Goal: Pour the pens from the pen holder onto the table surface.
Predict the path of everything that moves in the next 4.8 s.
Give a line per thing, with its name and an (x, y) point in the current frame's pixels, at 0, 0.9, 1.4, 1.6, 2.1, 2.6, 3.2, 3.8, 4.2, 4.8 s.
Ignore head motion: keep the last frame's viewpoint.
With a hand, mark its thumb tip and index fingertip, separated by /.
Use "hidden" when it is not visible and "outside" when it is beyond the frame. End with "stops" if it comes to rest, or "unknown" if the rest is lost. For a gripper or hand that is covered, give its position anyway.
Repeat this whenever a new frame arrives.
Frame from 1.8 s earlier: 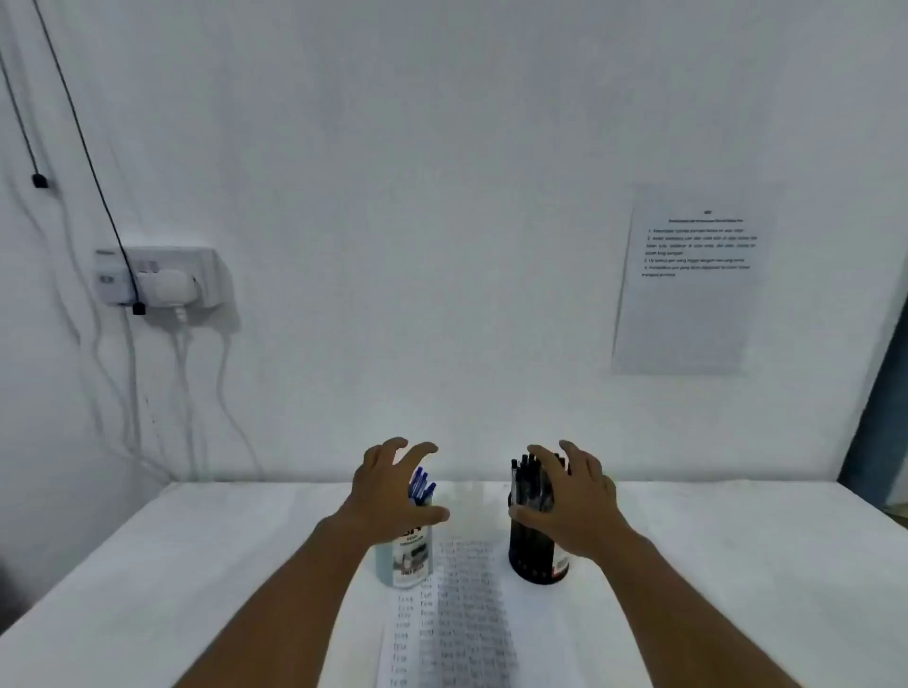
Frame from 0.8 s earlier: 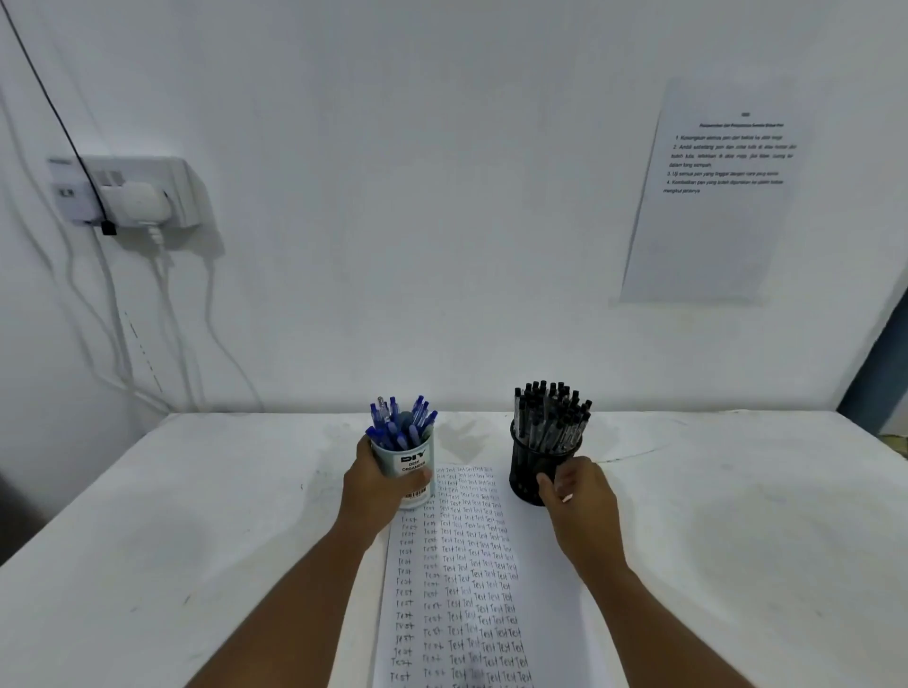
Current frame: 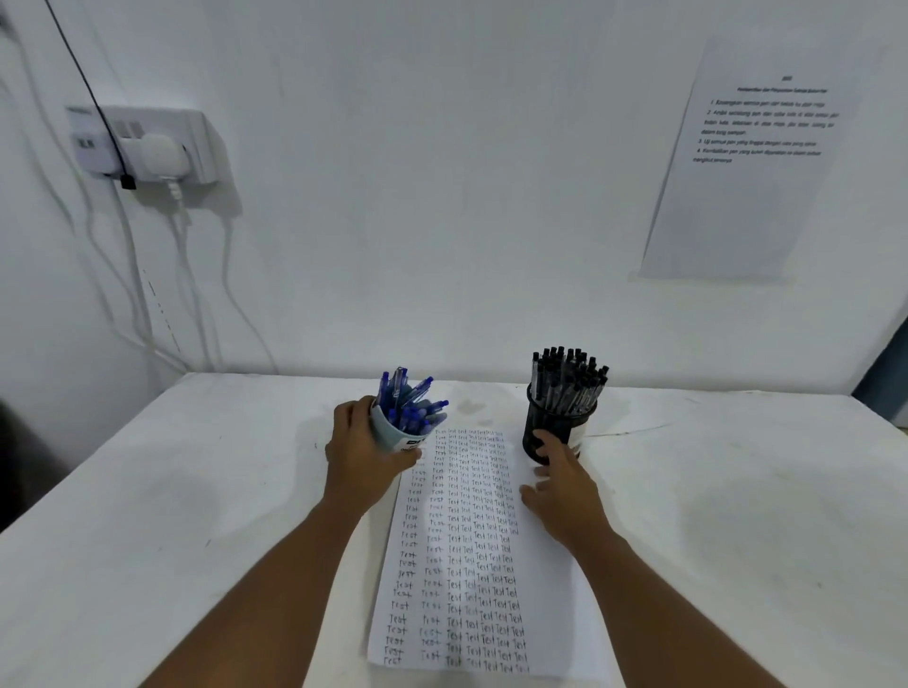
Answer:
teal plastic pen holder: (393, 434) (376, 458) (375, 457) (370, 457) (319, 451) (274, 448) (268, 442) (270, 450) stops
bunch of blue pens: (409, 403) (418, 463) (415, 472) (408, 470) (373, 475) (367, 483) (366, 494) (398, 499) (402, 494) (370, 484)
left hand: (420, 458)/(381, 404) (372, 503)/(374, 434) (366, 496)/(383, 428) (359, 493)/(375, 426) (306, 489)/(329, 426) (262, 492)/(261, 424) (308, 458)/(240, 424) (381, 497)/(369, 452) (416, 533)/(413, 460) (450, 518)/(451, 457)
right hand: (523, 485)/(534, 431) (482, 495)/(493, 438) (407, 506)/(420, 429) (389, 495)/(408, 437) (395, 494)/(395, 448) (399, 500)/(402, 454) (391, 524)/(403, 452) (414, 538)/(431, 447) (465, 521)/(495, 449) (534, 444)/(591, 429)

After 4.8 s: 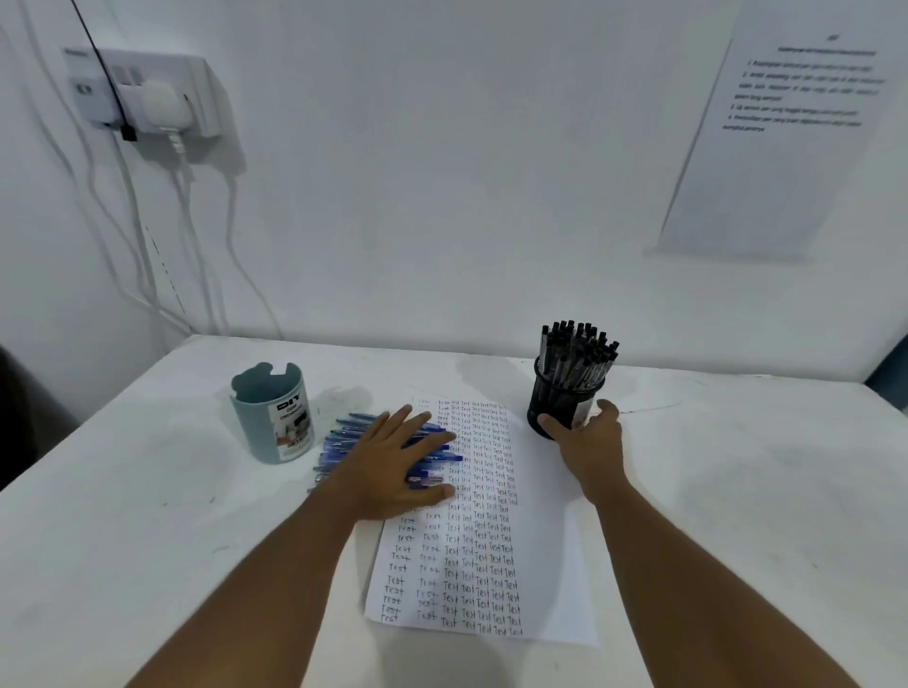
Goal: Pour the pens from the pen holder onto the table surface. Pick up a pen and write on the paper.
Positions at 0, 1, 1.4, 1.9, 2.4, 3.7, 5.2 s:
black mesh pen holder: (563, 403) (637, 409) (662, 447) (687, 452) (695, 433) (821, 460) (823, 474)
bunch of black pens: (576, 353) (617, 375) (617, 447) (646, 474) (653, 479) (691, 490) (645, 499)
left hand: (449, 487)/(453, 428) (458, 466)/(463, 427) (582, 484)/(560, 400) (681, 523)/(623, 431) (676, 530)/(635, 460) (667, 526)/(626, 432) (556, 528)/(543, 504)
right hand: (537, 419)/(595, 407) (610, 430)/(646, 382) (672, 496)/(665, 418) (722, 474)/(681, 423) (760, 454)/(700, 405) (769, 462)/(870, 486) (708, 553)/(706, 505)

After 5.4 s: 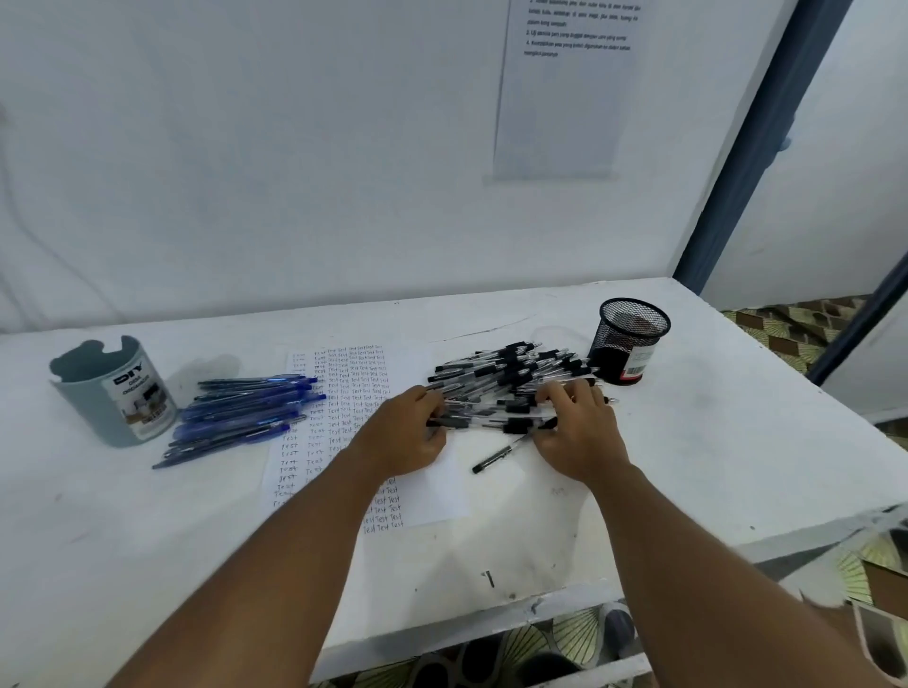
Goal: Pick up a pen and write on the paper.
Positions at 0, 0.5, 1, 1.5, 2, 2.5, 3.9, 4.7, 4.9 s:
bunch of black pens: (502, 389) (506, 388) (508, 388) (509, 387) (508, 386) (540, 386) stops
black click pen: hidden hidden hidden hidden hidden (461, 368) (427, 359) (415, 364) (414, 363)
left hand: (441, 428)/(436, 419) (432, 408)/(421, 386) (441, 402)/(442, 391) (459, 429)/(465, 415) (427, 403)/(442, 388) (362, 408)/(363, 399) (344, 404)/(349, 398) (352, 404)/(361, 405) (352, 407)/(360, 405)
right hand: (545, 436)/(541, 403) (556, 442)/(556, 415) (547, 442)/(546, 415) (529, 441)/(536, 423) (542, 438)/(544, 427) (484, 384)/(491, 382) (417, 354)/(429, 296) (408, 347)/(416, 314) (401, 334)/(404, 349)

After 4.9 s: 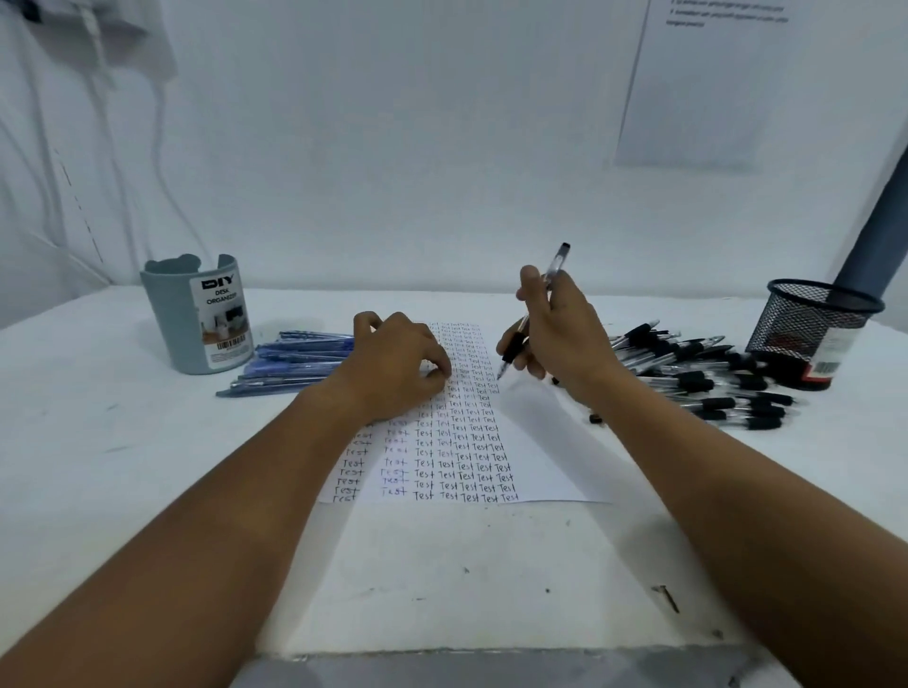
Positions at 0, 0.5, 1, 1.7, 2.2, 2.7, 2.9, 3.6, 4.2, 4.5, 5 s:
black click pen: (533, 312) (549, 323) (540, 336) (538, 339) (542, 340) (539, 338) (539, 340) (544, 340) (555, 330) (559, 327) (559, 323)
left hand: (448, 365)/(456, 368) (451, 368)/(459, 369) (449, 368)/(461, 370) (449, 367)/(461, 369) (448, 368)/(461, 369) (449, 369)/(461, 371) (448, 368)/(460, 370) (448, 368)/(460, 370) (448, 366)/(459, 371) (447, 361)/(457, 366) (481, 354)/(481, 345)
right hand: (524, 269)/(521, 297) (514, 355)/(525, 352) (504, 373)/(523, 354) (503, 379)/(521, 359) (505, 378)/(523, 355) (507, 377)/(521, 354) (506, 379)/(520, 356) (507, 376)/(524, 356) (548, 310)/(555, 321) (548, 307)/(567, 315) (539, 300)/(564, 316)

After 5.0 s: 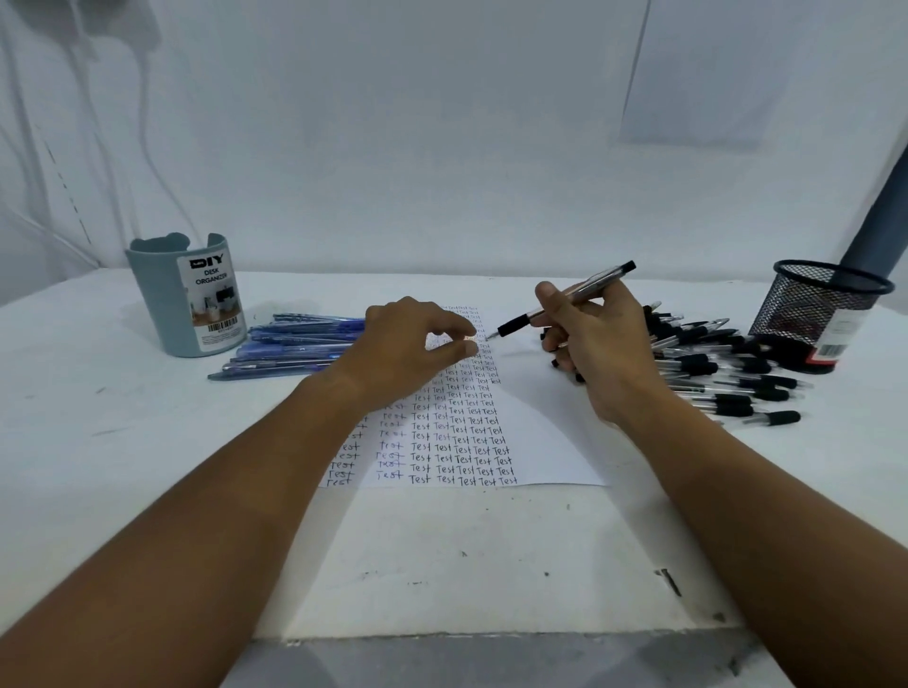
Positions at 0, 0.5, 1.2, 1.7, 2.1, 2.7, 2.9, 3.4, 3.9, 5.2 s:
black click pen: (560, 301) (498, 276) (366, 290) stops
black click pen: hidden hidden hidden hidden (560, 363) (604, 314) (563, 318) (549, 323) stops
left hand: (480, 336)/(480, 327) (451, 292)/(448, 298) (362, 286)/(336, 297) (370, 282)/(345, 294) (454, 306)/(456, 304) (458, 346)/(466, 343) (455, 372)/(463, 364) (456, 379)/(462, 371) stops
right hand: (540, 280)/(565, 297) (527, 281)/(543, 291) (580, 349)/(556, 345) (512, 358)/(502, 331) (539, 365)/(538, 359) (591, 286)/(594, 249) (564, 280)/(551, 301) (505, 362)/(528, 335) (507, 369)/(524, 343) (513, 363)/(530, 340)

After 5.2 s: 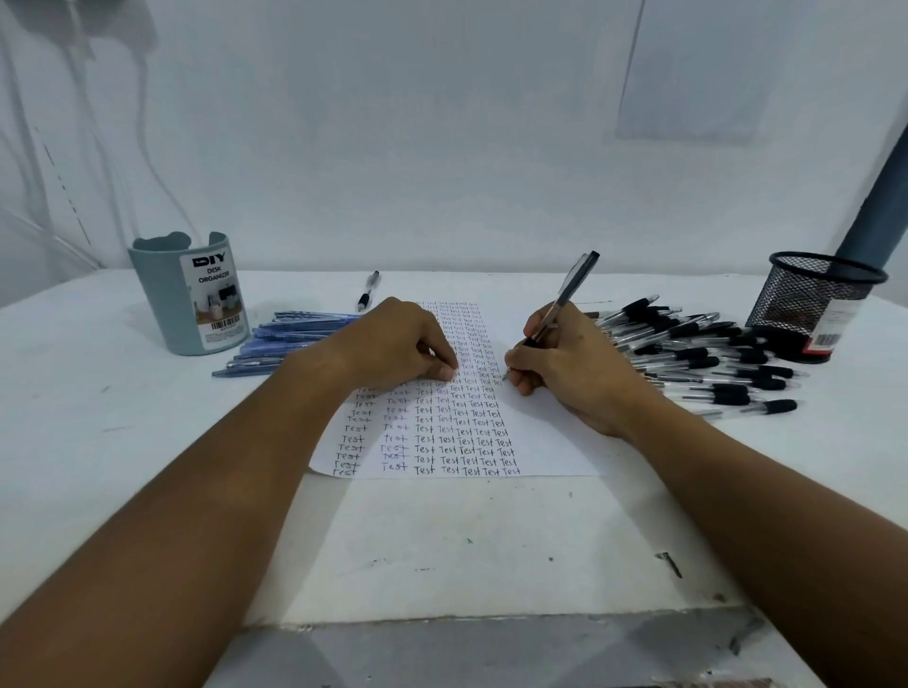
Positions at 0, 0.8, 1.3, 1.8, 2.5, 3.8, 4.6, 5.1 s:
black click pen: (550, 316) (555, 304) (562, 294) (391, 255) (360, 285) hidden (351, 289) (351, 289)
black click pen: hidden hidden hidden hidden hidden (584, 320) (547, 323) (550, 324)
left hand: (456, 374)/(461, 364) (450, 365)/(458, 354) (486, 339)/(482, 327) (372, 276)/(368, 295) (347, 296)/(333, 297) (421, 301)/(427, 294) (450, 371)/(463, 366) (451, 371)/(464, 367)
right hand: (514, 357)/(531, 333) (546, 289)/(564, 290) (545, 279)/(568, 286) (591, 326)/(584, 324) (610, 381)/(589, 385) (568, 286)/(562, 248) (506, 360)/(524, 332) (509, 367)/(527, 337)

